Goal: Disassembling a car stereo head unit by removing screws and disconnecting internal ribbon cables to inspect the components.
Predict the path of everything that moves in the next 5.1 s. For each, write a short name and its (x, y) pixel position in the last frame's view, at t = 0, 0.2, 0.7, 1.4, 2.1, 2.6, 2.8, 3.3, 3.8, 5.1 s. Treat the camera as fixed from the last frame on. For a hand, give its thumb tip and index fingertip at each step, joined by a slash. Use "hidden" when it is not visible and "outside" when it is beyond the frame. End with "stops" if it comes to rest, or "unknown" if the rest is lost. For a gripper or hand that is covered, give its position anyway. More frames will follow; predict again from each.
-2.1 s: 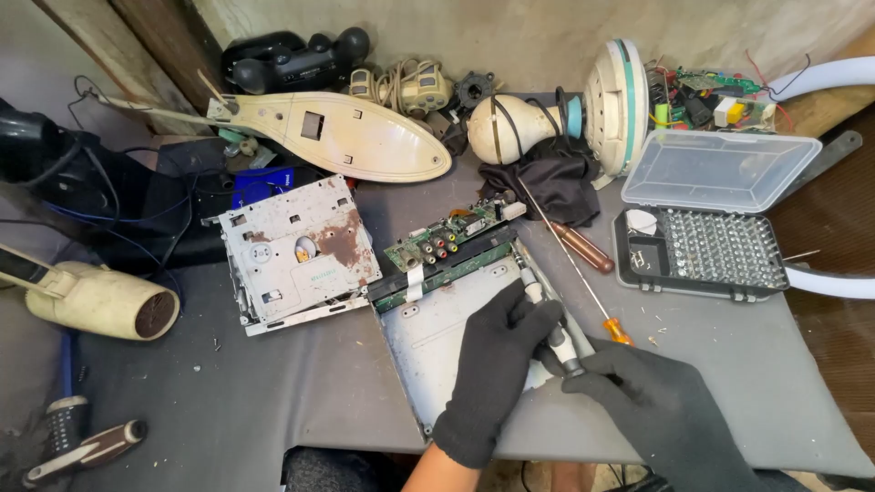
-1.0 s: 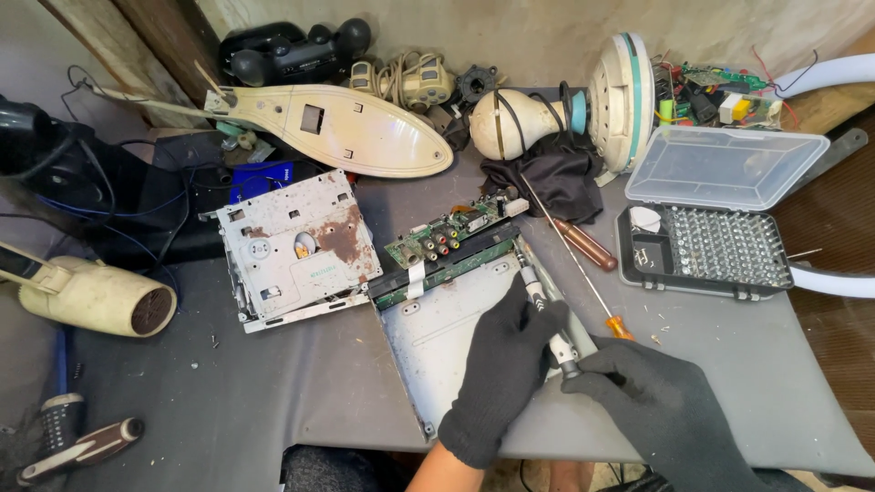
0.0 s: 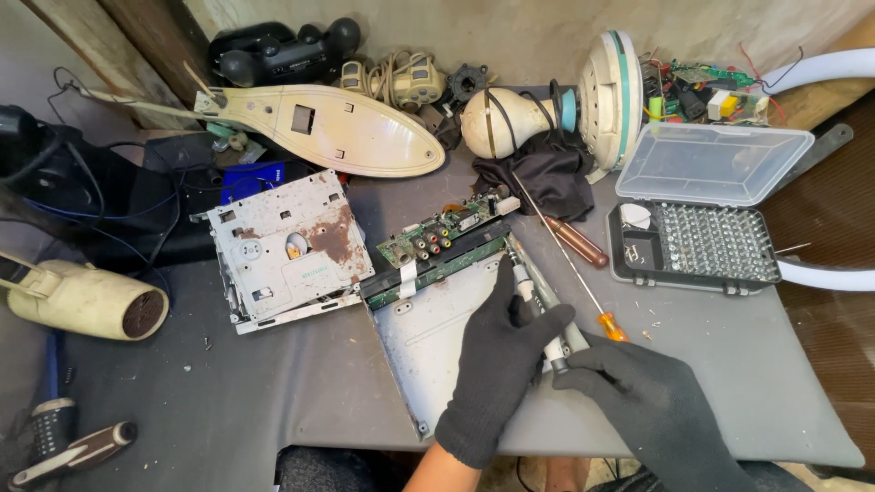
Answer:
silver and grey precision screwdriver: (539, 316) (536, 316) (542, 318) (541, 312) (540, 314) (541, 313) (541, 315) (545, 316) (545, 319) (552, 358)
left hand: (566, 309)/(536, 267) (550, 308)/(546, 295) (570, 311)/(553, 293) (544, 316)/(538, 313) (570, 318)/(546, 302) (557, 326)/(556, 285) (554, 312)/(542, 315) (559, 319)/(526, 325) (557, 314)/(553, 315) (550, 375)/(560, 329)
right hand: (572, 381)/(566, 379) (567, 377)/(563, 377) (564, 383)/(563, 376) (550, 370)/(572, 379) (557, 375)/(561, 373) (559, 371)/(539, 386) (550, 359)/(577, 377) (554, 359)/(587, 387) (554, 365)/(583, 388) (595, 321)/(576, 295)

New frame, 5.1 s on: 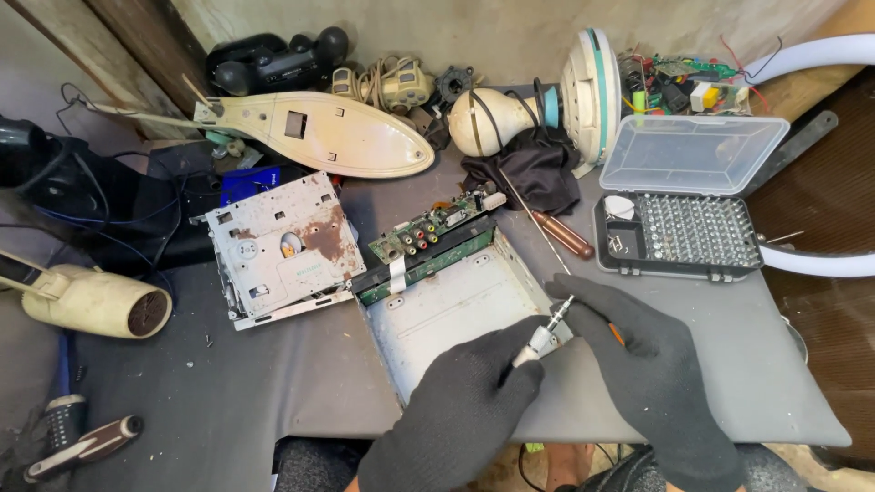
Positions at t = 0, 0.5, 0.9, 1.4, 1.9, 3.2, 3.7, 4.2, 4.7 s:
silver and grey precision screwdriver: (535, 347) (524, 340) (514, 323) (513, 329) (514, 329) stops
left hand: (531, 362)/(543, 320) (522, 350)/(556, 329) (512, 336)/(502, 340) (513, 344)/(523, 316) (516, 342)/(524, 316) (514, 346)/(523, 319) stops
right hand: (575, 311)/(557, 286) (582, 307)/(559, 292) (655, 308)/(656, 300) (662, 321)/(660, 313) (654, 312)/(639, 291) (663, 316)/(633, 302) (643, 310)/(633, 303) (646, 301)/(628, 286) (659, 300)/(639, 300)

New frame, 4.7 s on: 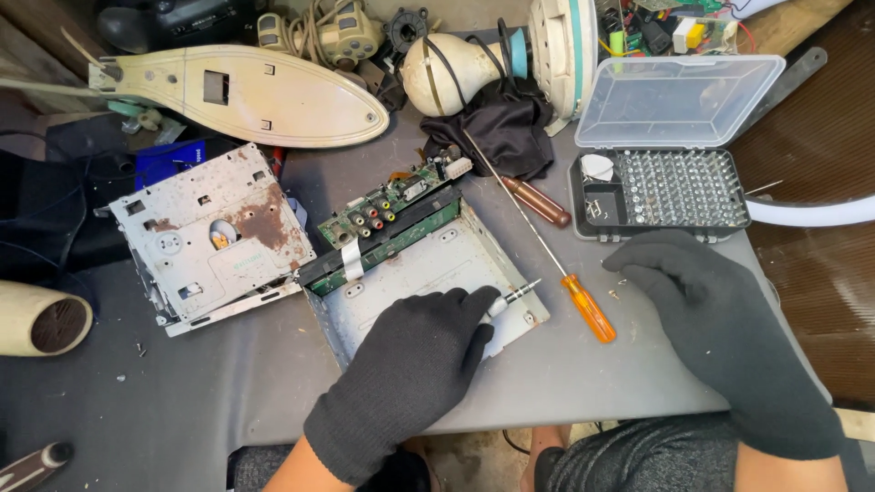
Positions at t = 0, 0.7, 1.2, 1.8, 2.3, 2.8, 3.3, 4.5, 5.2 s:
silver and grey precision screwdriver: (487, 313) (486, 311) (485, 311) (483, 309) (448, 276) (441, 274) (460, 301) (482, 278) (483, 275)
left hand: (483, 336)/(493, 303) (483, 332)/(493, 300) (484, 328)/(494, 296) (480, 327)/(489, 296) (458, 292)/(452, 275) (455, 273)/(414, 303) (333, 229)/(337, 213) (383, 237)/(366, 192) (360, 251)/(365, 191)
right hand: (637, 267)/(616, 268) (620, 267)/(608, 252) (627, 265)/(609, 252) (585, 274)/(577, 282) (519, 311)/(513, 291) (459, 339)/(468, 290) (477, 333)/(482, 298) (480, 308)/(492, 267) (480, 310)/(493, 267)

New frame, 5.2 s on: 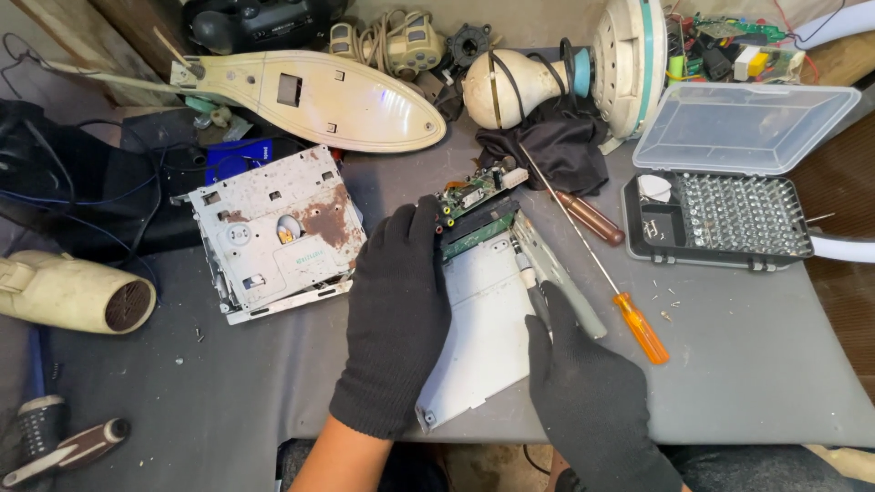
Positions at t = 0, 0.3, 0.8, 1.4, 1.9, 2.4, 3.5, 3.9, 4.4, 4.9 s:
right hand: (532, 329)/(547, 287) (533, 330)/(549, 287) (536, 331)/(550, 288) (536, 332)/(549, 286) (536, 329)/(548, 286) (536, 327)/(545, 283) (544, 327)/(552, 286) (538, 324)/(549, 279) (536, 315)/(551, 279) (520, 313)/(544, 276)

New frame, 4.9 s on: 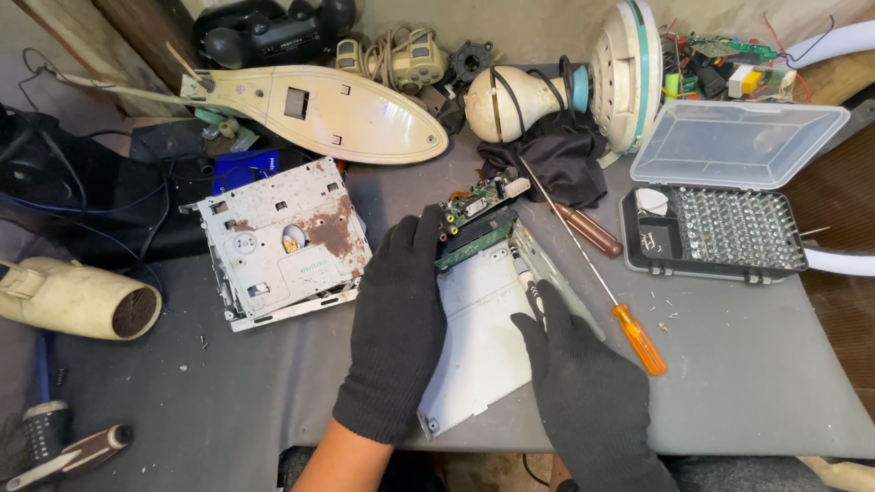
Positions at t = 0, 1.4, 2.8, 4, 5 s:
silver and grey precision screwdriver: (532, 292) (534, 292) (529, 290) (529, 283) (569, 278)
right hand: (520, 321)/(545, 285) (533, 315)/(547, 282) (532, 314)/(543, 276) (528, 314)/(544, 269) (586, 318)/(581, 270)

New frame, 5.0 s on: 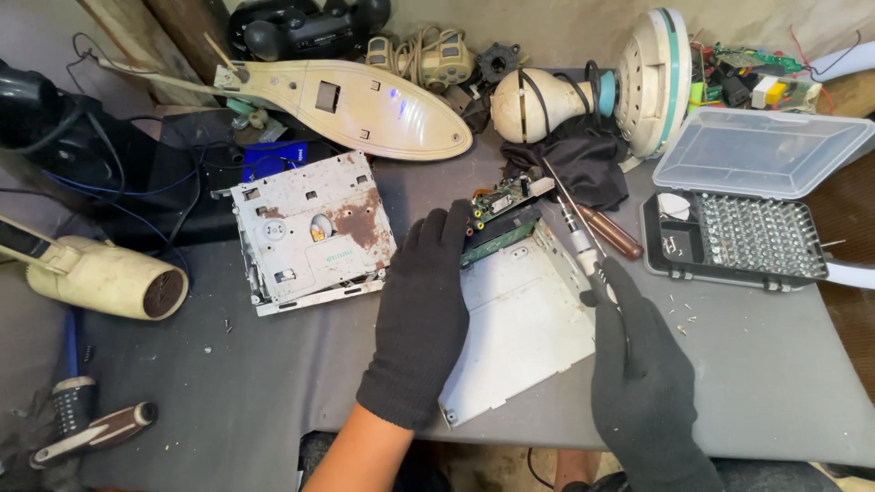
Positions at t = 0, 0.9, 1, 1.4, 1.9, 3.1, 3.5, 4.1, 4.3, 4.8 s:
silver and grey precision screwdriver: (595, 273) (528, 348) (535, 328) (555, 302) (555, 304) (553, 298) stops
right hand: (610, 312)/(606, 266) (530, 385)/(527, 327) (549, 357)/(541, 316) (552, 344)/(562, 297) (554, 344)/(563, 298) (550, 346)/(557, 294) (553, 334)/(561, 294) (546, 331)/(555, 293) (555, 332)/(557, 289) (550, 339)/(551, 291)

